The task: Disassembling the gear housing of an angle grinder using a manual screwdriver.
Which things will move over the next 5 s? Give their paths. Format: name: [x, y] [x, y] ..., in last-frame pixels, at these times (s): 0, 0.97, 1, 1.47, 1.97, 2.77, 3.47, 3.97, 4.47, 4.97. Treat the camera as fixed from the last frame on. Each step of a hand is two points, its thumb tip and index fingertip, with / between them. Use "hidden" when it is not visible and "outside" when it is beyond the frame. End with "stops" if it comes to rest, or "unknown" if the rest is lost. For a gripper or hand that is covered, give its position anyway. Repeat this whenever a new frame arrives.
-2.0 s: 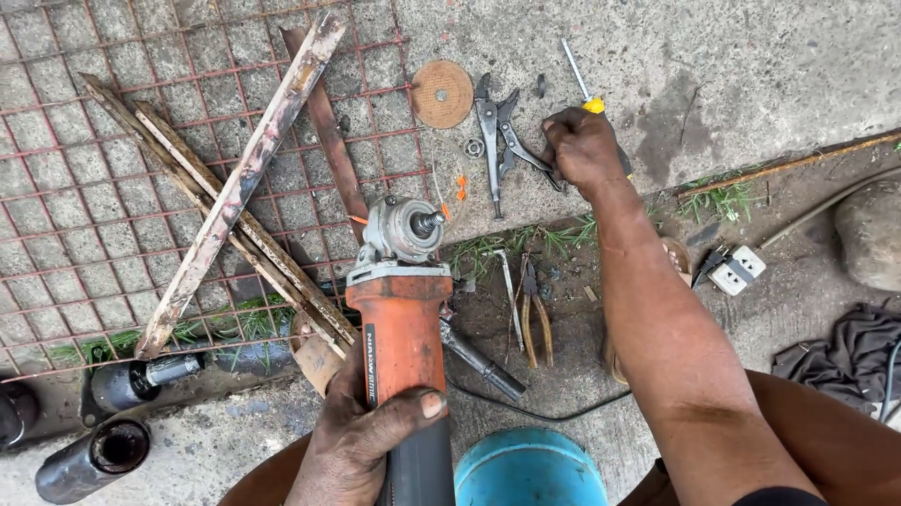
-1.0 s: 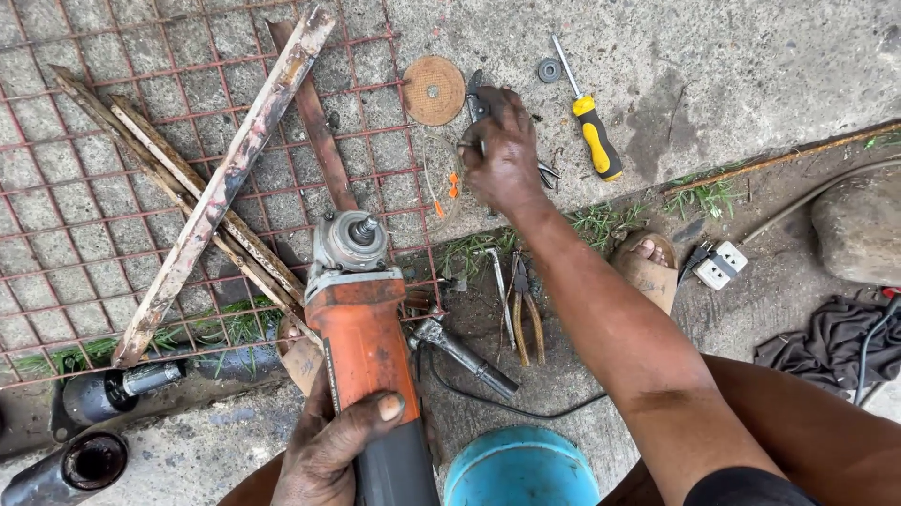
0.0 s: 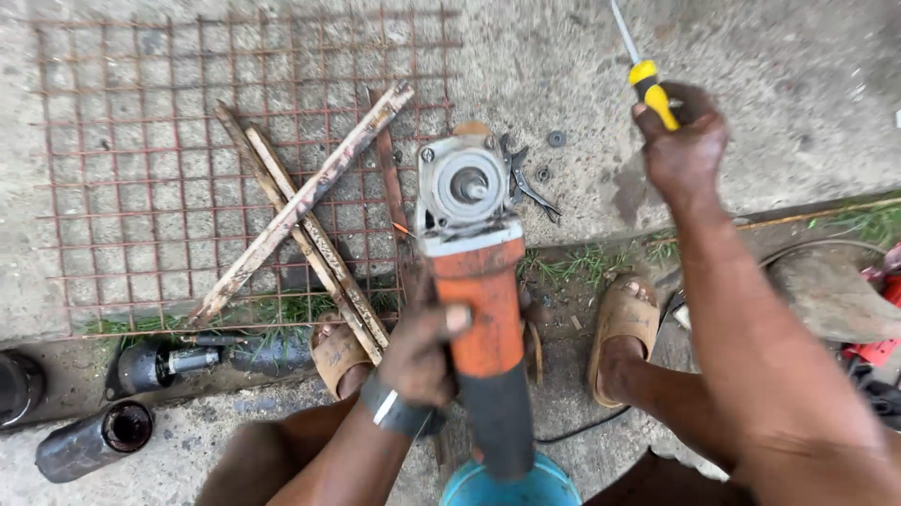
orange angle grinder: [479, 302] [512, 347] [511, 351] [510, 363] [496, 350] stops
yellow and black screwdriver: [645, 79] [788, 287] [787, 292] [788, 297] [749, 337] [753, 351] [763, 317] [758, 328] [748, 313] [731, 316]
left hand: [466, 331]/[482, 252] [479, 316]/[481, 219] [481, 319]/[480, 218] [481, 334]/[483, 218] [487, 315]/[454, 212] [493, 321]/[454, 223] [491, 319]/[461, 226] [489, 314]/[458, 228] [488, 308]/[459, 233] [479, 308]/[454, 234]
right hand: [642, 118]/[663, 94] outside outside outside [878, 374]/outside outside outside outside [889, 350]/outside outside

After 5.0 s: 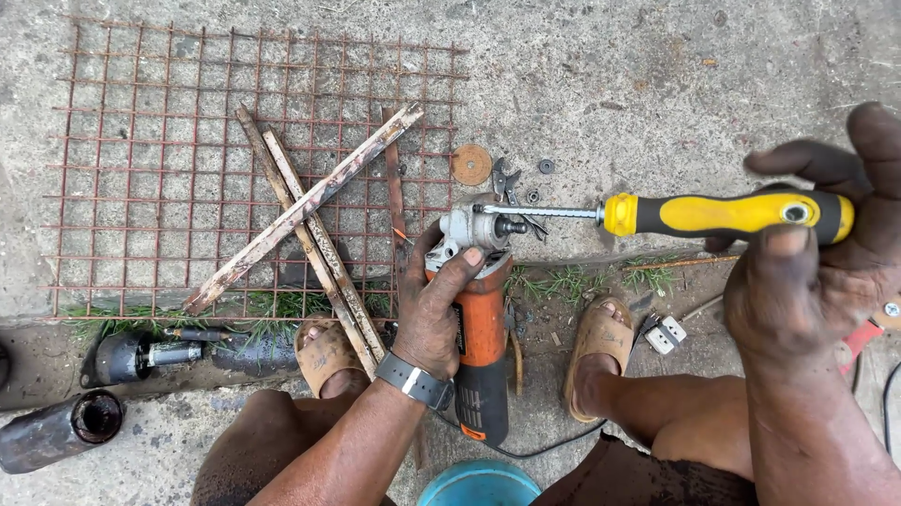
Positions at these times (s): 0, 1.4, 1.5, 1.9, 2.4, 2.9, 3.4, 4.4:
orange angle grinder: [480, 318] [474, 331] [474, 330] [483, 333] [481, 338] [482, 335] [483, 333] [471, 347]
yellow and black screwdriver: [655, 215] [602, 197] [599, 198] [584, 179] stops
left hand: [471, 264]/[445, 222] [447, 251]/[449, 242] [450, 252]/[449, 240] [490, 251]/[469, 246] [497, 256]/[472, 252] [496, 254]/[472, 249] [495, 253]/[470, 249] [424, 260]/[461, 246]
right hand: [787, 229]/[875, 128] [591, 227]/[599, 219] [583, 231]/[589, 224] [531, 217]/[534, 228] [529, 229]/[527, 229] [526, 238]/[526, 238] [524, 229]/[526, 238] [589, 181]/[589, 188]

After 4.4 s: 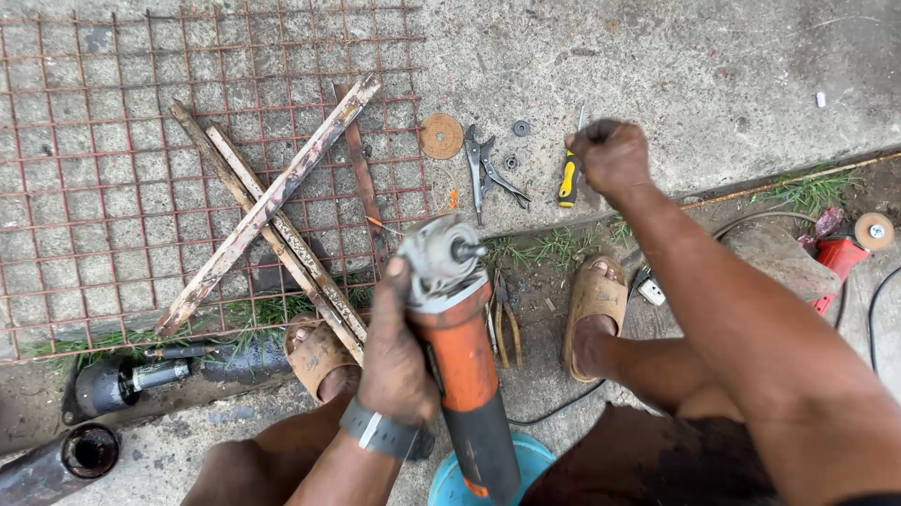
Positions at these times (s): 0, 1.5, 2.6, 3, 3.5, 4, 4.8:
orange angle grinder: [459, 351] [451, 326] [439, 299] [416, 278] stops
yellow and black screwdriver: [572, 163] [616, 111] [620, 272] [622, 280] [617, 272] [605, 270] [601, 262]
left hand: [396, 267]/[438, 240] [344, 250]/[412, 212] [352, 265]/[425, 212] [392, 279]/[404, 216] [402, 267]/[398, 212] [399, 267]/[398, 212] [392, 265]/[395, 216]
right hand: [572, 142]/[573, 150] [654, 171]/[670, 129] [702, 308]/[685, 257] [688, 327]/[695, 262] [661, 302]/[693, 262] [627, 292]/[663, 243] [642, 275]/[648, 259]

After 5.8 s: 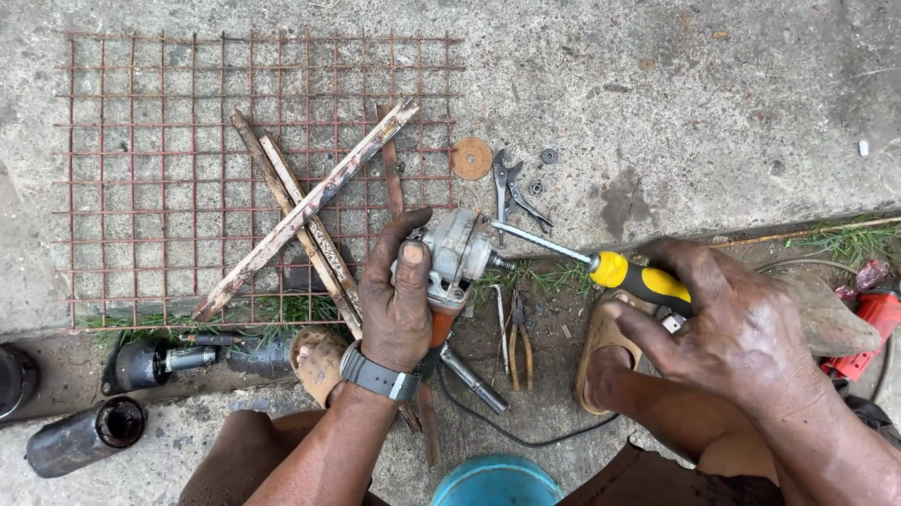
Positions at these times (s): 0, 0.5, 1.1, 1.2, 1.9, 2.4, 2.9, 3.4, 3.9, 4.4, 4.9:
orange angle grinder: [448, 278] [448, 283] [447, 313] [449, 324] [456, 311] [463, 325] [461, 319] [466, 316] stops
yellow and black screwdriver: [610, 270] [610, 266] [630, 229] [635, 187] [578, 176] stops
left hand: [419, 251]/[430, 219] [421, 256]/[428, 222] [393, 241]/[449, 226] [390, 233]/[430, 233] [397, 261]/[440, 235] [417, 291]/[425, 253] [411, 289]/[417, 249] [426, 285]/[426, 248] stops
right hand: [614, 304]/[660, 253] [624, 281]/[637, 251] [623, 254]/[670, 227] [622, 214]/[659, 195] [549, 206]/[547, 222] [507, 288]/[515, 288] [513, 276]/[519, 281] [514, 288]/[513, 290] [515, 288]/[514, 286] [515, 282]/[517, 294] [520, 279]/[521, 289]

